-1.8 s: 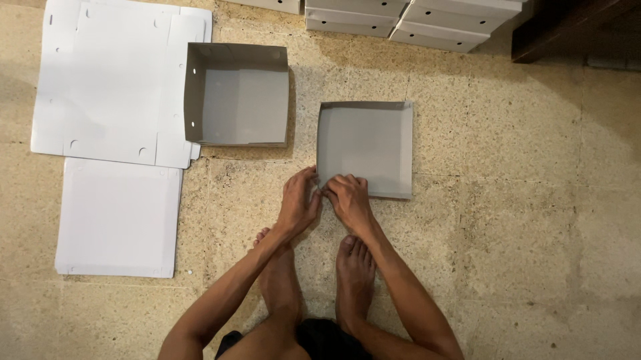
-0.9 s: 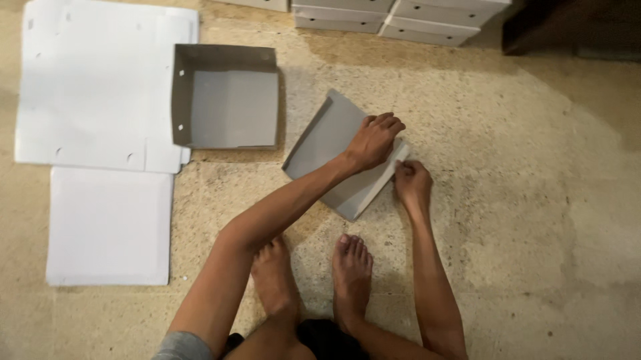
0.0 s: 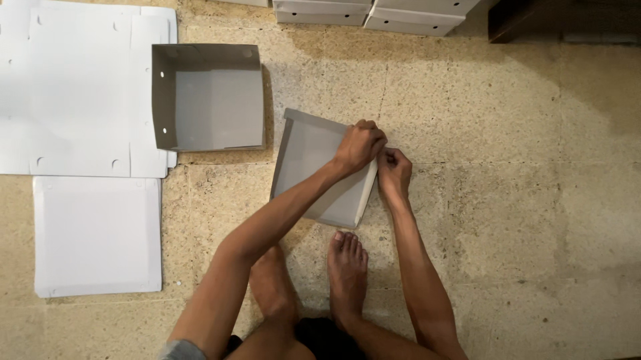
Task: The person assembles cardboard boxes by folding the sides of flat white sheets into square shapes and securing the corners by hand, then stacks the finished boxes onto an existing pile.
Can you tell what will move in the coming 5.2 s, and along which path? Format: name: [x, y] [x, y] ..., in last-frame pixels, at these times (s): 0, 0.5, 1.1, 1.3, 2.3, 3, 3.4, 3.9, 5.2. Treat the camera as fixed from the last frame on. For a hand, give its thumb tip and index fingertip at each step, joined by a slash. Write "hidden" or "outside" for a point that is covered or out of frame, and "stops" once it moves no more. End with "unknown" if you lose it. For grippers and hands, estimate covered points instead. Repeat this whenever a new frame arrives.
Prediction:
shallow white cardboard lid with grey inside: [327, 168] [322, 171] [316, 174] [315, 174] [311, 174] [312, 172] [311, 172] [310, 171] [313, 178]
left hand: [384, 142]/[382, 142] [371, 143]/[368, 139] [364, 144]/[364, 141] [362, 144]/[363, 140] [359, 146]/[361, 144] [357, 147]/[361, 144] [355, 147]/[357, 144] [358, 149]/[360, 151] [364, 153]/[365, 153]
right hand: [381, 149]/[378, 150] [376, 144]/[372, 146] [368, 144]/[365, 145] [367, 144]/[365, 144] [364, 145]/[362, 144] [364, 146]/[362, 144] [366, 147]/[363, 144] [365, 147]/[364, 144] [366, 152]/[365, 153]

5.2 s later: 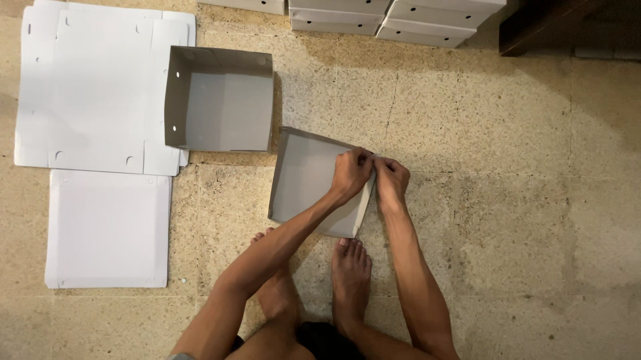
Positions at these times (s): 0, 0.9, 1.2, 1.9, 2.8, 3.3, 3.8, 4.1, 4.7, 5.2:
shallow white cardboard lid with grey inside: [320, 182] [315, 180] [315, 179] [316, 181] [318, 184] [318, 184] [318, 184] [323, 175] [335, 152] [332, 164]
left hand: [372, 159]/[373, 160] [365, 155]/[367, 156] [365, 156]/[368, 156] [367, 158]/[369, 157] [364, 156]/[366, 157] [359, 158]/[359, 159] [359, 158]/[360, 160] [364, 159]/[366, 158] [361, 171]/[350, 148] [356, 181]/[345, 152]
right hand: [374, 158]/[373, 160] [372, 154]/[369, 154] [371, 156]/[368, 155] [373, 161]/[369, 157] [370, 160]/[367, 163] [370, 157]/[370, 161] [367, 157]/[369, 165] [375, 159]/[374, 164] [351, 214]/[351, 233] [388, 161]/[389, 162]

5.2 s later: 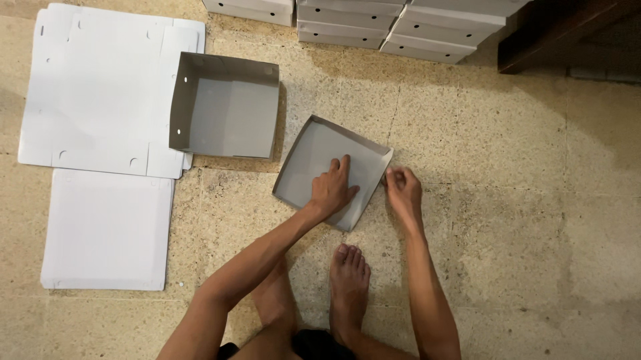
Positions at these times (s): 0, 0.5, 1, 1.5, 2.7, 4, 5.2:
shallow white cardboard lid with grey inside: [334, 172] [329, 176] [328, 177] [331, 175] [324, 166] [318, 158] [318, 156]
left hand: [357, 189]/[346, 160] [379, 154]/[380, 151] [380, 153]/[378, 152] [389, 186]/[387, 179] [367, 209]/[360, 210] [352, 206]/[354, 202] [353, 206]/[354, 202]
right hand: [388, 170]/[390, 172] [391, 158]/[388, 158] [385, 162]/[383, 162] [386, 186]/[385, 188] [369, 206]/[366, 209] [358, 202]/[355, 201] [358, 199]/[356, 201]

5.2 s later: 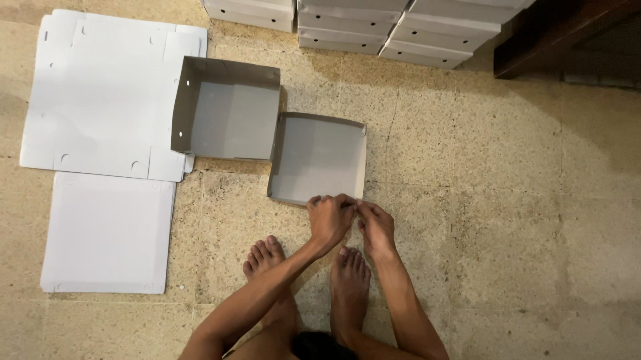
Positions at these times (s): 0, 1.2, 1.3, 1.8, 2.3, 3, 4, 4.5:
shallow white cardboard lid with grey inside: [317, 160] [317, 161] [317, 162] [316, 162] [316, 162] [318, 162] [327, 174] [325, 175]
left hand: [353, 209]/[354, 206] [348, 203]/[352, 202] [348, 204]/[353, 203] [348, 204]/[349, 204] [347, 202]/[344, 206] [343, 198]/[343, 199] [281, 204]/[276, 205] [281, 206]/[275, 210]
right hand: [358, 202]/[355, 204] [355, 207]/[354, 208] [356, 208]/[354, 208] [353, 206]/[350, 205] [353, 207]/[351, 205] [350, 210]/[351, 217] [358, 215]/[363, 226] [359, 218]/[362, 226]

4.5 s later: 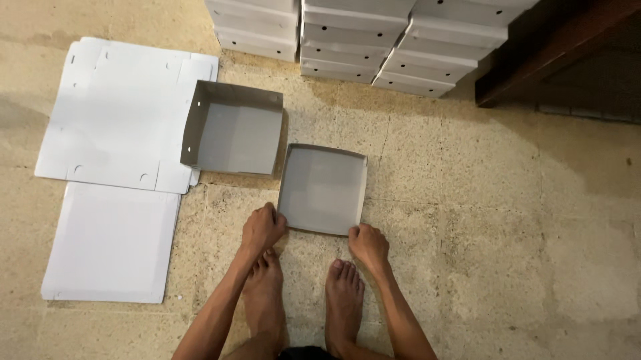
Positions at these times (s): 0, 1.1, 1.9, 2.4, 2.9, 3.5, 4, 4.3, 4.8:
shallow white cardboard lid with grey inside: [322, 190] [383, 192] [289, 188] [239, 130] [242, 130] [276, 136] [280, 138] [277, 138] [285, 147]
deep cardboard box base with grey inside and two holes: [233, 128] [233, 128] [233, 128] hidden hidden [277, 146] [280, 144] [278, 144] [284, 150]
left hand: [280, 218]/[274, 222] [303, 208]/[298, 200] [248, 184]/[247, 172] [191, 120]/[184, 114] [196, 115]/[195, 113] [243, 127]/[224, 111] [252, 128]/[226, 108] [246, 100]/[225, 90] [253, 103]/[245, 95]
right hand: [354, 231]/[357, 239] [402, 215]/[401, 204] [361, 166]/[336, 155] [268, 129]/[283, 125] [270, 131]/[286, 124] [310, 132]/[319, 121] [317, 130]/[323, 120] [313, 93]/[328, 89] [312, 93]/[318, 101]

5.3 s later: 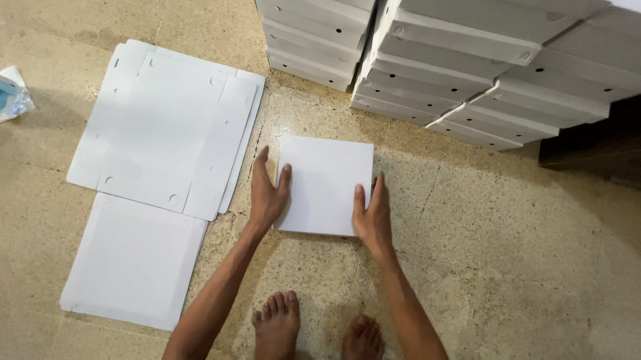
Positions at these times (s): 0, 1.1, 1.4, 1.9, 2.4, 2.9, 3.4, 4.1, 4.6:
shallow white cardboard lid with grey inside: [324, 186] [319, 181] [287, 136] outside outside outside outside hidden hidden
deep cardboard box base with grey inside and two holes: [324, 190] [318, 192] [285, 150] outside outside outside hidden hidden hidden
left hand: [288, 165]/[267, 148] [283, 189]/[269, 161] [229, 143]/[214, 114] outside outside outside [247, 79]/[234, 59] [252, 102]/[247, 78] [249, 95]/[238, 72]
right hand: [360, 184]/[381, 174] [371, 194]/[373, 180] [340, 185]/[360, 144] outside outside outside [363, 192]/[356, 169] [353, 279]/[355, 263] [356, 279]/[356, 263]

